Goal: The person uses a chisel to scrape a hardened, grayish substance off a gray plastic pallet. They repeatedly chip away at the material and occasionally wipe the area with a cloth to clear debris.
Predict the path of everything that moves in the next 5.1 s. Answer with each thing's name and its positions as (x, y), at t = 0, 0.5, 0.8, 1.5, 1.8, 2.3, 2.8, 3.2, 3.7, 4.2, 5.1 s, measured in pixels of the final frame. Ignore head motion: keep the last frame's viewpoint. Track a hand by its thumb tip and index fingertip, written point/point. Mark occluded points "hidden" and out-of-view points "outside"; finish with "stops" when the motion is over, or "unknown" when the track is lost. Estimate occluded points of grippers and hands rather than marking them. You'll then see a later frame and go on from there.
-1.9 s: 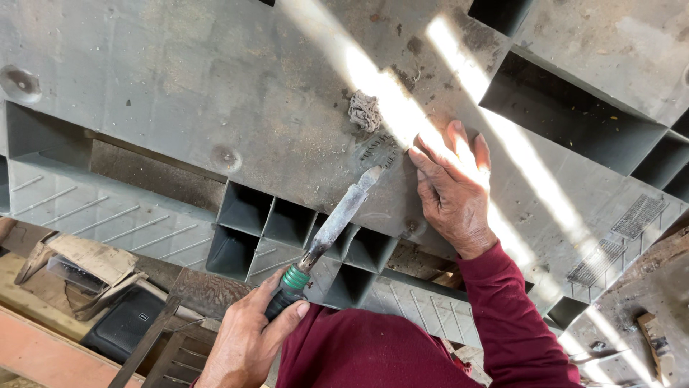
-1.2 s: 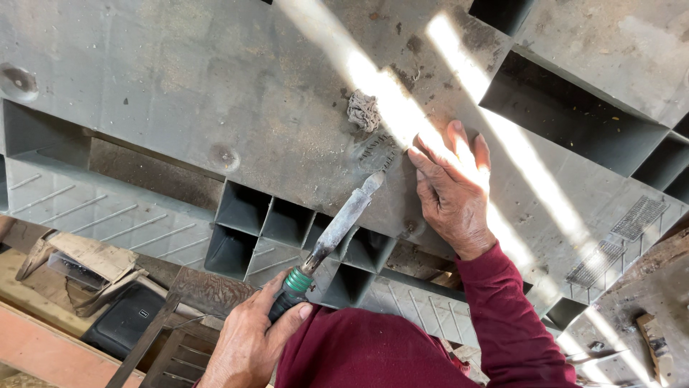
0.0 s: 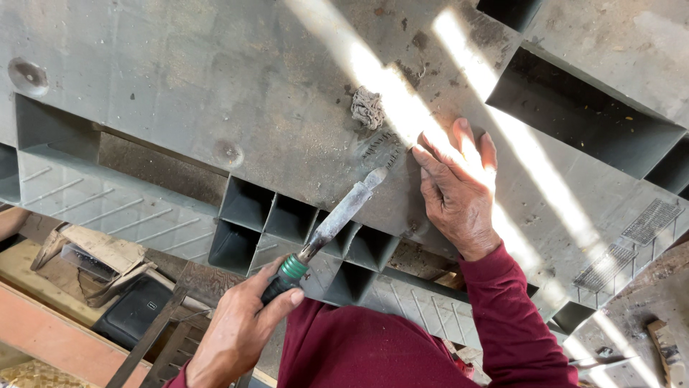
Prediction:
green-handled chisel-tip soldering iron: (324, 235) (317, 236) (318, 235) (317, 234) (316, 234) (312, 236) (309, 233) (309, 231) (309, 236) (305, 233) (306, 230)
left hand: (302, 289)/(288, 258) (293, 291)/(279, 265) (294, 293)/(275, 262) (296, 285)/(270, 259) (294, 286)/(274, 257) (292, 291)/(275, 259) (287, 283)/(264, 253) (287, 282)/(264, 250) (280, 294)/(270, 279) (277, 289)/(267, 264) (279, 287)/(253, 253)

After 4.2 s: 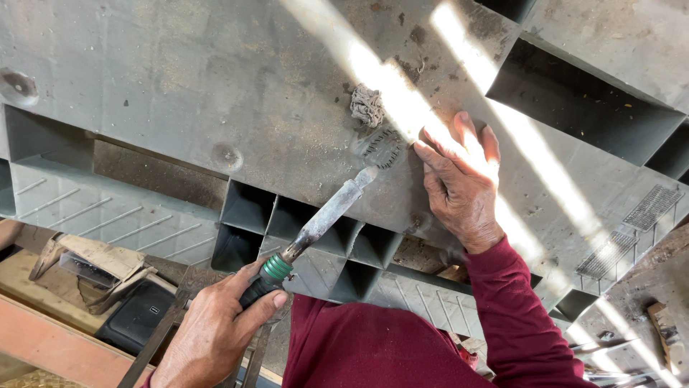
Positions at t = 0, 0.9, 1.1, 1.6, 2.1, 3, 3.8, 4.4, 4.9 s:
left hand: (284, 290)/(271, 265) (286, 288)/(257, 255) (286, 288)/(260, 254) (283, 291)/(270, 257) (280, 291)/(264, 259) (276, 286)/(251, 249) (275, 308)/(258, 262) (274, 294)/(247, 255) (272, 289)/(240, 248)

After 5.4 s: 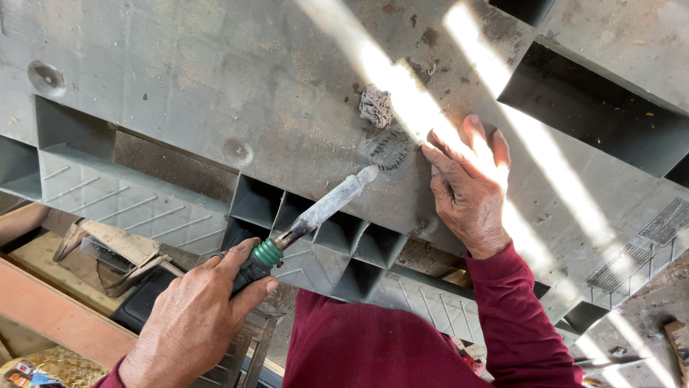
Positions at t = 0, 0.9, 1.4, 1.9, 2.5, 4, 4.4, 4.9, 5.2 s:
green-handled chisel-tip soldering iron: (305, 223) (304, 228) (306, 227) (307, 228) (323, 241) (364, 258) (389, 250) (385, 242) (377, 237)
crumpled gray cloth: (376, 107) (376, 107) (376, 107) (376, 107) (376, 107) (376, 107) (376, 107) (376, 107) (365, 94)
left hand: (269, 282)/(244, 242) (275, 293)/(251, 245) (275, 290)/(243, 247) (278, 291)/(244, 251) (313, 305)/(280, 272) (351, 319)/(358, 307) (384, 315)/(383, 310) (343, 164)/(346, 144) (385, 126)/(392, 95)
right hand: (429, 166)/(425, 151) (430, 165)/(426, 149) (433, 164)/(429, 149) (432, 165)/(426, 151) (434, 165)/(428, 151) (361, 329)/(359, 313) (401, 318)/(403, 297) (395, 296)/(406, 272) (384, 290)/(403, 269)

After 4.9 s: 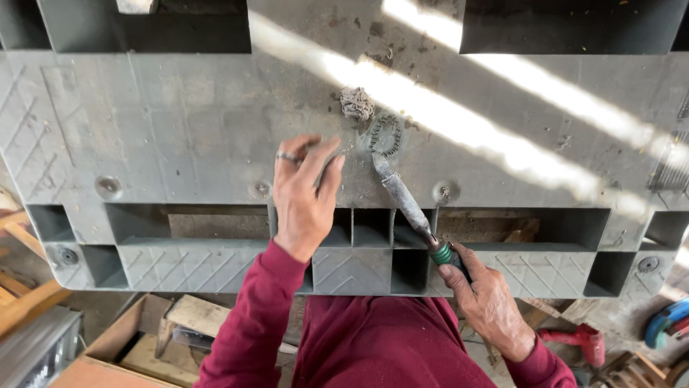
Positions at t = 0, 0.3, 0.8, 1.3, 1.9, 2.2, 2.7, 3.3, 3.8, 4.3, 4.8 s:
green-handled chisel-tip soldering iron: (419, 222) (409, 220) (416, 224) (413, 221) (431, 225) (486, 223) (486, 218) (434, 197) (421, 185) (423, 189) (426, 195)
crumpled gray cloth: (356, 103) (344, 102) (349, 99) (347, 99) (358, 133) (370, 154) (373, 133) (279, 126) stops
left hand: (341, 160)/(336, 142) (364, 117)/(360, 91) (364, 110)/(358, 87) (350, 114)/(352, 85) (360, 152)/(366, 120) (373, 159)/(374, 148) (380, 144)/(379, 130) (330, 197)/(316, 162) (370, 307)/(368, 250) (390, 354)/(393, 283) (319, 124)/(310, 114)
right hand: (445, 267)/(451, 244) (432, 265)/(446, 242) (437, 268)/(438, 254) (435, 264)/(441, 251) (457, 267)/(469, 244) (500, 273)/(493, 260) (480, 281)/(469, 254) (447, 262)/(469, 222) (437, 246)/(459, 196) (443, 247)/(460, 193) (452, 252)/(464, 194)

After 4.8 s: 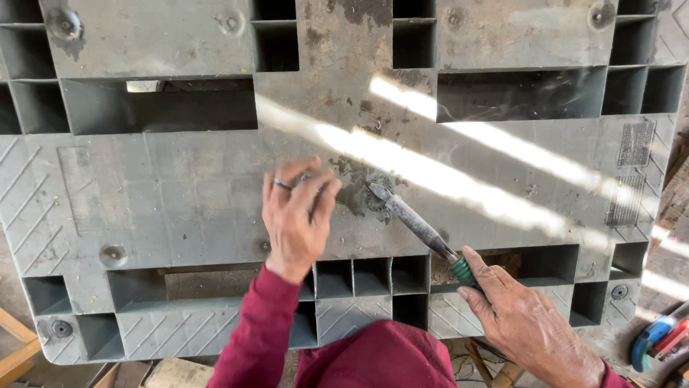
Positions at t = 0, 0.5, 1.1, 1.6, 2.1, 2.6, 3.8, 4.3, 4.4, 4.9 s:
green-handled chisel-tip soldering iron: (433, 240) (439, 237) (447, 230) (446, 229) (449, 230) (449, 226) (462, 203) (459, 209) (457, 207) (454, 220)
left hand: (341, 182)/(331, 174) (342, 168)/(322, 151) (342, 166)/(321, 154) stops
right hand: (463, 293)/(465, 239) (458, 290)/(469, 238) (474, 287)/(481, 229) (484, 282)/(478, 229) (486, 285)/(483, 226) (494, 280)/(483, 220) (522, 251)/(499, 196) (514, 257)/(492, 204) (509, 256)/(485, 208) (497, 270)/(483, 213)

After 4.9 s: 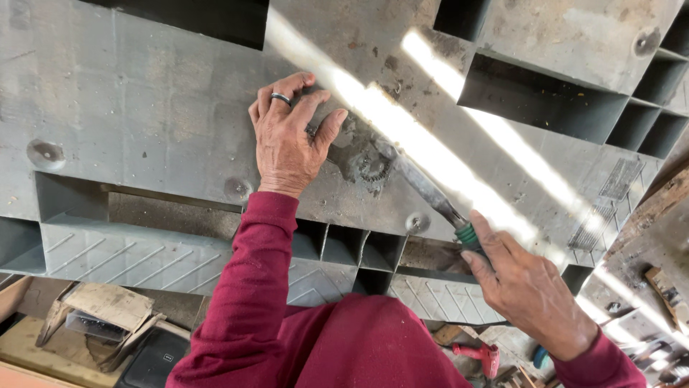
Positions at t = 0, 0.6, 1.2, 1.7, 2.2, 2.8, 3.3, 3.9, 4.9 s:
green-handled chisel-tip soldering iron: (444, 207) (428, 219) (420, 219) (406, 222) (408, 220) (423, 214) (411, 230) (404, 224) (410, 234)
right hand: (471, 265)/(474, 208) (453, 278)/(458, 224) (438, 276)/(452, 224) (414, 282)/(437, 232) (410, 277)/(436, 230) (430, 272)/(450, 223) (425, 287)/(441, 232) (408, 280)/(433, 229) (423, 291)/(441, 233)

